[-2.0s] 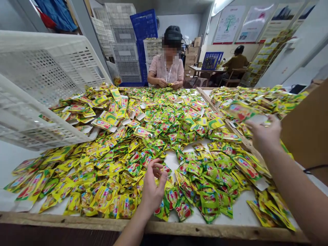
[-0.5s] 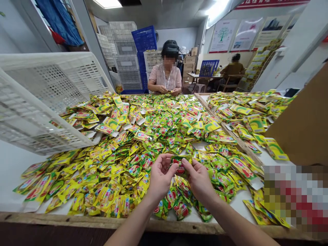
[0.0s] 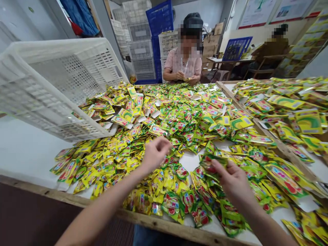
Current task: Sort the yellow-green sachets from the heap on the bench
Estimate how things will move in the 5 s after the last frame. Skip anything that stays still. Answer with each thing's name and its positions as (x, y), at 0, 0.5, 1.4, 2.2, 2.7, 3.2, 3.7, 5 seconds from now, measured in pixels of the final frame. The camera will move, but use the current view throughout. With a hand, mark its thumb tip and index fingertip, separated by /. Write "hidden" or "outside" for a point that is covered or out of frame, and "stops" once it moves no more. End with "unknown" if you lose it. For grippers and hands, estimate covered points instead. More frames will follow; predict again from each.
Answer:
small stack of yellow-green sachets: (213, 165) (216, 167) (202, 166) hidden hidden hidden hidden hidden
yellow-green carton with white flap: hidden hidden (190, 179) (192, 179) (212, 156) hidden hidden hidden
left hand: (171, 144)/(168, 145) (155, 122)/(146, 117) (189, 185)/(190, 164) (192, 185)/(191, 162) (188, 171)/(185, 158) (187, 172)/(183, 162) (196, 177)/(196, 173) (189, 163)/(193, 160)
right hand: (210, 163)/(210, 162) (213, 165)/(210, 164) (200, 172)/(197, 167) (191, 180)/(195, 186) (218, 154)/(216, 149) (204, 151)/(209, 152) (205, 150)/(208, 148) (194, 174)/(190, 174)

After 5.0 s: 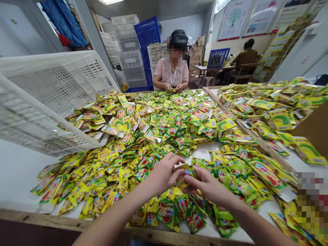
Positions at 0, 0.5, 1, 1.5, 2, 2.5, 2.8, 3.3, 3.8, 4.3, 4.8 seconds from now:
small stack of yellow-green sachets: (185, 175) (199, 169) (217, 157) (201, 170) hidden hidden hidden hidden hidden hidden hidden
yellow-green carton with white flap: hidden hidden (182, 163) (184, 179) (184, 180) (182, 177) (178, 176) (175, 168) (188, 172) hidden hidden
left hand: (181, 167)/(184, 164) (145, 125)/(148, 121) (182, 174)/(176, 158) (189, 186)/(179, 171) (186, 187)/(180, 171) (186, 183)/(177, 168) (183, 181)/(173, 166) (175, 169)/(168, 160) (177, 173)/(172, 161) (175, 171)/(169, 159) (211, 188)/(211, 170)
right hand: (184, 178)/(182, 178) (198, 167)/(196, 173) (221, 159)/(216, 152) (208, 166)/(202, 171) (197, 172)/(187, 177) (188, 164)/(186, 161) (184, 164)/(180, 167) (178, 168)/(175, 169) (195, 164)/(195, 154) (219, 146)/(221, 147) (221, 139)/(219, 139)

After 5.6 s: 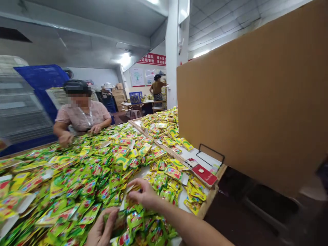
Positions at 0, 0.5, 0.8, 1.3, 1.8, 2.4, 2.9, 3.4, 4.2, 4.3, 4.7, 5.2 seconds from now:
small stack of yellow-green sachets: (120, 217) (119, 219) (118, 220) (117, 222) (126, 199) (127, 201) (108, 219) hidden hidden hidden hidden hidden
yellow-green carton with white flap: hidden hidden hidden hidden hidden (30, 212) (96, 239) outside outside (90, 245) (107, 242) hidden

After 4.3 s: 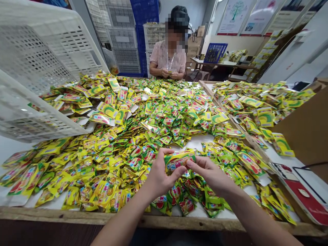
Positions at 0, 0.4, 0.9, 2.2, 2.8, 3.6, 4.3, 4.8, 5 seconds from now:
yellow-green carton with white flap: (180, 161) (185, 167) hidden hidden hidden hidden hidden hidden hidden
small stack of yellow-green sachets: hidden hidden hidden (214, 152) (219, 160) (199, 162) (200, 160) (204, 156) (198, 162)
yellow-green carton with white flap: hidden hidden hidden hidden hidden (125, 108) (153, 123) (183, 165) (185, 169)
left hand: (184, 167)/(174, 154) (182, 164)/(177, 154) (163, 148)/(159, 139) (187, 145)/(185, 140) (191, 153)/(193, 153) (130, 110)/(126, 106) (148, 127)/(147, 117) (188, 170)/(181, 155) (187, 173)/(182, 160)
right hand: (185, 162)/(179, 165) (191, 166)/(192, 154) (230, 118)/(228, 118) (212, 151)/(213, 150) (215, 159)/(216, 158) (200, 161)/(200, 165) (199, 159)/(198, 158) (207, 162)/(203, 154) (198, 167)/(192, 166)

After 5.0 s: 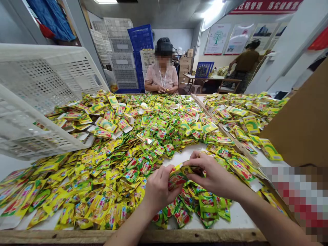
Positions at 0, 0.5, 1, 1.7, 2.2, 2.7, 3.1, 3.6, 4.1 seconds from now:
yellow-green carton with white flap: (176, 177) (171, 177) (169, 179) (171, 174) (171, 175) hidden hidden hidden hidden
left hand: (179, 182)/(173, 169) (176, 183)/(169, 168) (174, 182)/(170, 170) (172, 176)/(165, 168) (172, 176)/(165, 171) (160, 165)/(154, 156) (188, 171)/(195, 168) (184, 166)/(187, 166) (184, 163)/(178, 163)
right hand: (187, 174)/(182, 173) (175, 168)/(177, 162) (170, 183)/(168, 176) (174, 173)/(171, 175) (181, 178)/(185, 165) (246, 116)/(243, 114) (211, 156)/(206, 157) (198, 160)/(200, 158) (192, 154)/(192, 159)

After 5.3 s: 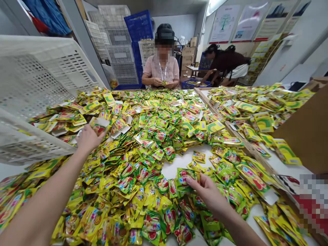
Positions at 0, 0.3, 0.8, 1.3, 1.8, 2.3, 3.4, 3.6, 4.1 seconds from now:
small stack of yellow-green sachets: (187, 179) (203, 176) (193, 181) hidden hidden hidden hidden hidden hidden
yellow-green carton with white flap: (97, 127) (155, 169) (176, 195) (176, 192) (176, 197) (176, 194) (173, 187) (174, 186) (217, 147)
left hand: (110, 129)/(99, 127) (155, 174)/(148, 158) (180, 194)/(173, 181) (178, 193)/(171, 178) (178, 197)/(176, 183) (170, 198)/(174, 180) (178, 190)/(164, 167) (177, 185)/(168, 173) (174, 186)/(161, 162)
right hand: (186, 177)/(187, 183) (197, 179)/(198, 168) (183, 188)/(184, 190) (184, 181)/(184, 176) (178, 193)/(177, 202) (173, 201)/(170, 197) (176, 181)/(172, 182) (178, 182)/(176, 183) (231, 140)/(229, 140)

